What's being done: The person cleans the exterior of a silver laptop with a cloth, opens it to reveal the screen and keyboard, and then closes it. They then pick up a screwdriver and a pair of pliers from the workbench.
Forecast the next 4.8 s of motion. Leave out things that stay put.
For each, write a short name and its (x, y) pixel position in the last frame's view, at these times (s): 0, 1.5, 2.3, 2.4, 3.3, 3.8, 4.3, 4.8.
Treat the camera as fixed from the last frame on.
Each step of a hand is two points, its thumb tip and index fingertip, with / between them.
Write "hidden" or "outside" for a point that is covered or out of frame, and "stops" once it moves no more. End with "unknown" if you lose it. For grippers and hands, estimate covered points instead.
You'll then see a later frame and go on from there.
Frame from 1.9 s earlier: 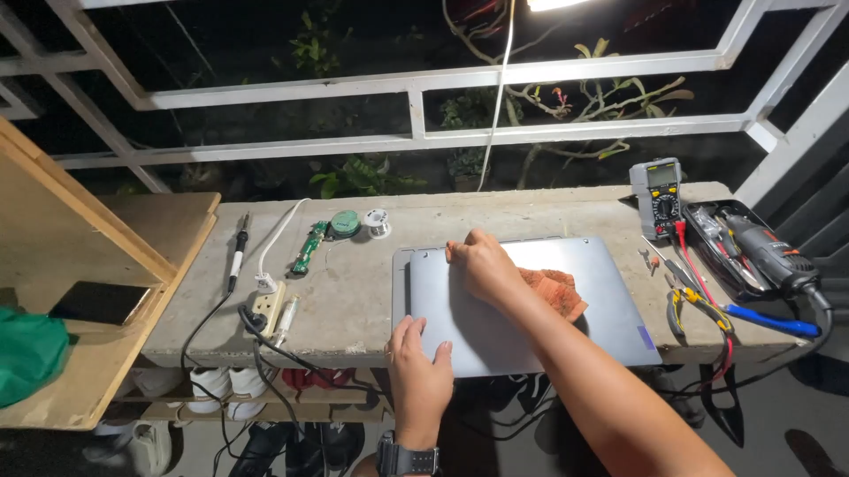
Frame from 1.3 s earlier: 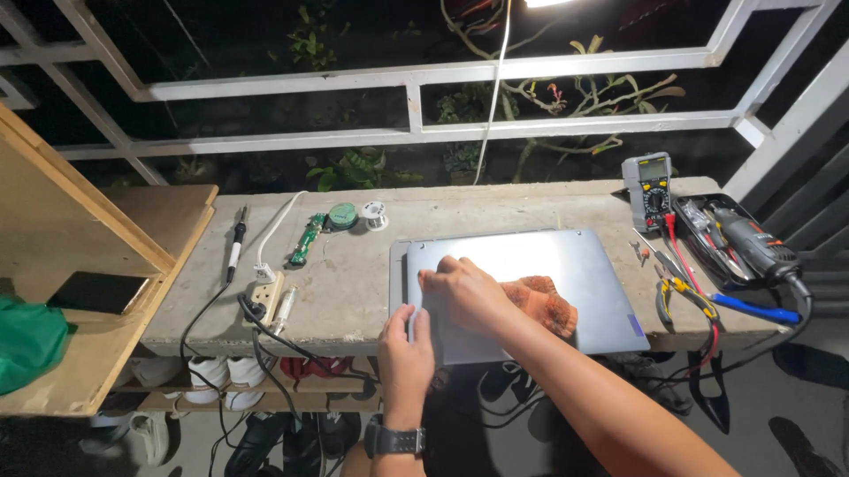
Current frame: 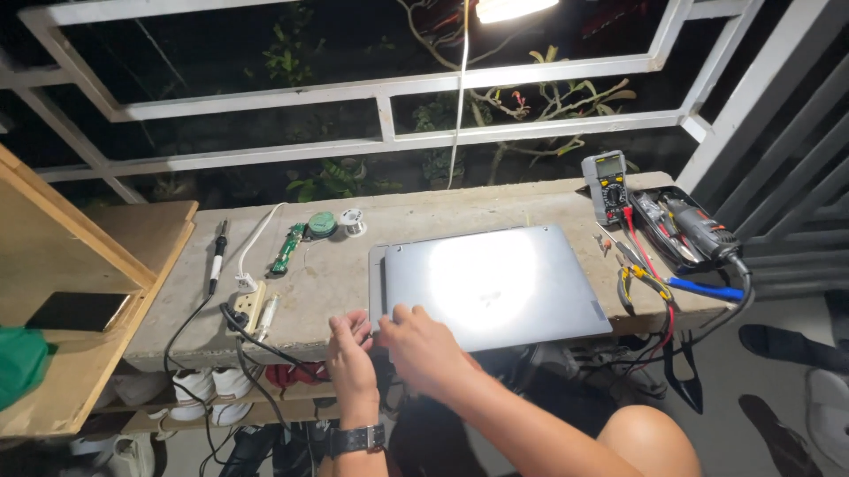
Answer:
orange cleaning cloth: hidden (519, 456) (608, 310) (614, 310) (413, 397) (360, 312) (336, 313) (336, 313)
left hand: (330, 320)/(362, 313) (399, 324)/(399, 324) (406, 333)/(406, 328) (406, 335)/(406, 328) (393, 347)/(387, 349) (345, 284)/(339, 271) (397, 258)/(393, 249) (396, 244)/(393, 249)
right hand: (397, 342)/(390, 341) (469, 412)/(453, 413) (597, 309)/(582, 311) (616, 314)/(609, 306) (469, 392)/(449, 372) (500, 349)/(490, 367) (516, 317)/(529, 344) (534, 322)/(537, 332)

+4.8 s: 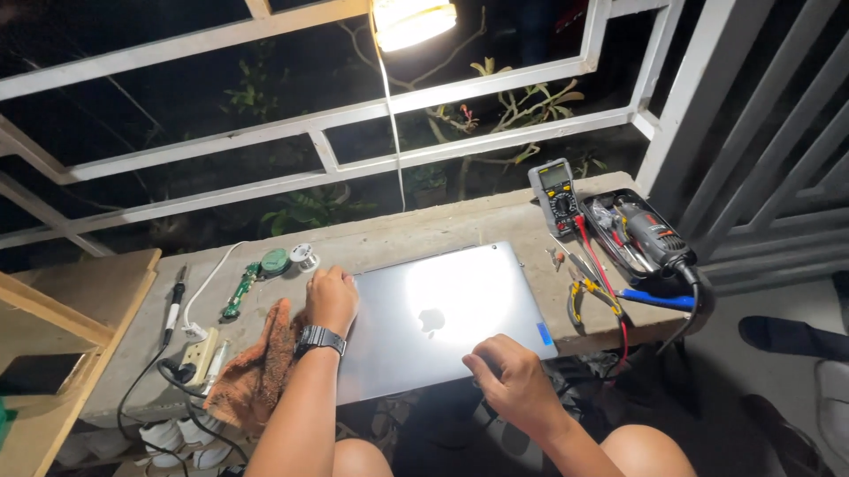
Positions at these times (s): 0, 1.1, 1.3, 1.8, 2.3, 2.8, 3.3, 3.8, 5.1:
left hand: (347, 277)/(347, 282) (351, 287)/(342, 278) (356, 314)/(334, 299) (358, 323)/(345, 313) (361, 328)/(351, 319) stops
right hand: (469, 358)/(475, 367) (515, 329)/(517, 320) (539, 332)/(550, 318) (549, 326)/(548, 315) (526, 269)/(523, 266) (570, 241)/(564, 246) (539, 254)/(533, 258) (532, 263)/(534, 266) (536, 271)/(534, 268)

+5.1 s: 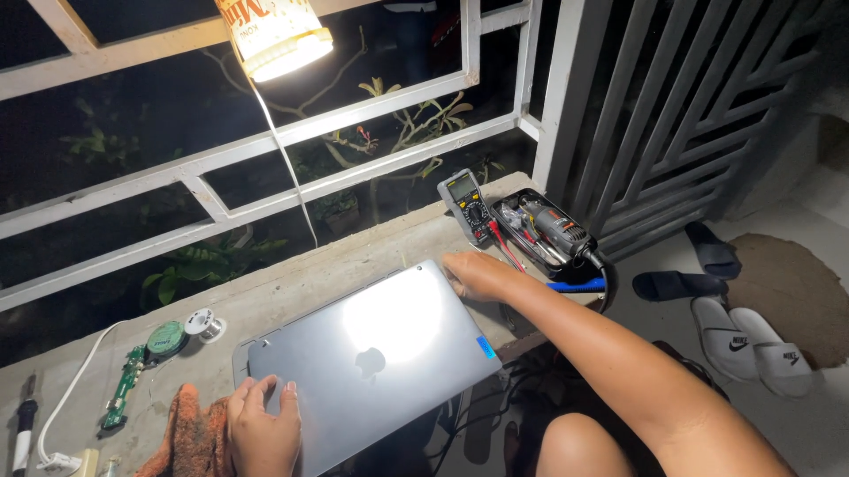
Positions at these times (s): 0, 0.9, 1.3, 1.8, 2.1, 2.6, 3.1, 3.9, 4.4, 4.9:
left hand: (289, 387)/(277, 381) (287, 387)/(278, 382) (287, 387)/(278, 382) (288, 387)/(279, 382) (289, 389)/(279, 383) (299, 379)/(285, 374) (350, 387)/(337, 371) (386, 396)/(382, 393) (383, 400)/(380, 381) (378, 402)/(380, 385)
right hand: (459, 282)/(457, 279) (463, 261)/(461, 265) (451, 259)/(460, 260) (450, 256)/(452, 261) (454, 256)/(459, 262) (453, 355)/(469, 375) (433, 386)/(444, 392) (413, 392)/(404, 382) (403, 407)/(386, 393) (402, 411)/(384, 398)

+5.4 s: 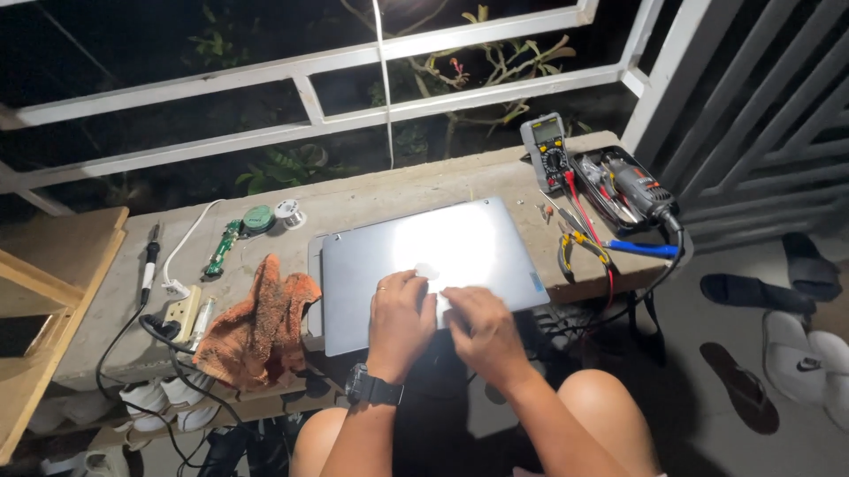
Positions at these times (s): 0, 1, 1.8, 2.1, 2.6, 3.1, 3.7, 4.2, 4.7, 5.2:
silver laptop: (428, 273) (428, 273) (428, 273) (428, 273) (428, 273) (442, 276) (433, 251) (429, 249) (428, 245) (424, 258)
left hand: (431, 297)/(429, 287) (442, 298)/(420, 272) (381, 324)/(320, 283) (400, 361)/(369, 322) (348, 341)/(324, 332) (361, 344)/(354, 329) (370, 346)/(375, 349) (360, 312)/(360, 310) (368, 322)/(367, 326) (367, 317)/(366, 322)
right hand: (451, 314)/(442, 294) (460, 305)/(460, 285) (456, 280)/(480, 223) (461, 323)/(464, 290) (440, 336)/(439, 317) (470, 301)/(490, 303) (486, 241)/(478, 239) (472, 212)/(460, 216) (470, 212)/(464, 215) (468, 231)/(479, 230)

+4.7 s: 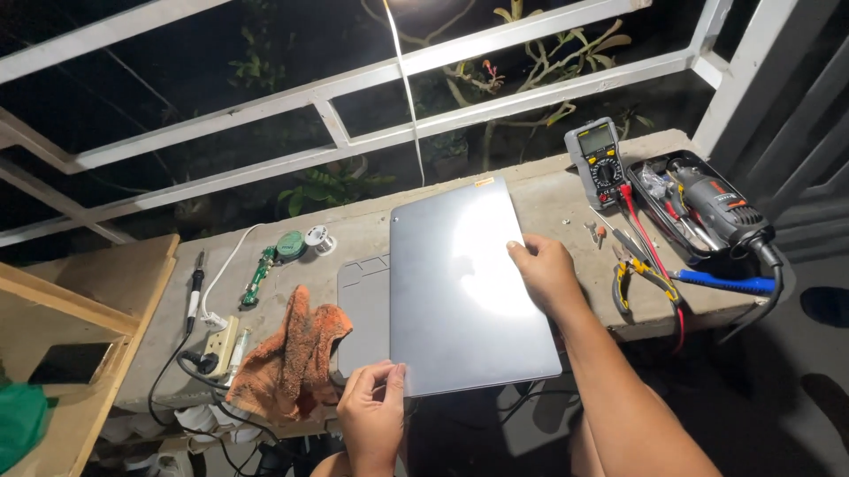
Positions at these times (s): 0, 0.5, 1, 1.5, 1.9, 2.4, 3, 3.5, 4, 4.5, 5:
left hand: (399, 369)/(398, 373) (399, 362)/(397, 368) (404, 362)/(402, 367) (404, 364)/(405, 362) (407, 368)/(410, 368) (411, 370)/(415, 371) (410, 372)/(412, 370) (406, 374)/(411, 372) (443, 382)/(407, 360) (478, 377)/(422, 336) (486, 376)/(429, 332)
right hand: (511, 245)/(504, 247) (510, 259)/(522, 256) (518, 276)/(532, 282) (528, 282)/(536, 271) (533, 281)/(541, 268) (535, 289)/(549, 295) (535, 288)/(548, 282) (538, 272)/(532, 271) (550, 260)/(527, 275) (557, 258)/(523, 265) (558, 257)/(522, 263)

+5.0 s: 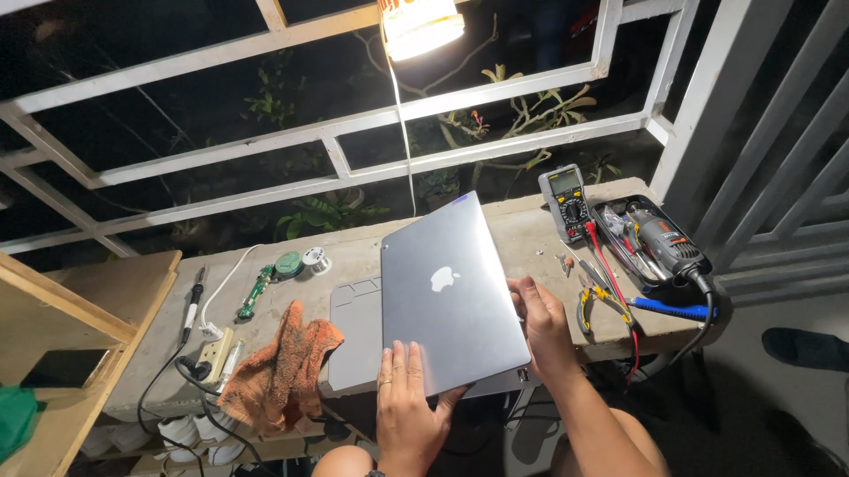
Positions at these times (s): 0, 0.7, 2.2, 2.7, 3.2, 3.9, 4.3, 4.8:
silver laptop: (447, 291) (442, 291) (397, 307) (396, 313) stops
left hand: (462, 387)/(411, 344) (452, 383)/(405, 344) (353, 380)/(364, 414) (343, 392)/(366, 417) (376, 415)/(380, 414) (399, 394)/(397, 390) (391, 401)/(403, 416) (394, 404)/(395, 389)
right hand: (525, 277)/(496, 283) (504, 302)/(493, 293) (505, 303)/(500, 291) (507, 302)/(503, 295) (455, 337)/(450, 322) (492, 341)/(488, 327) (502, 336)/(500, 322) (496, 338)/(497, 325)

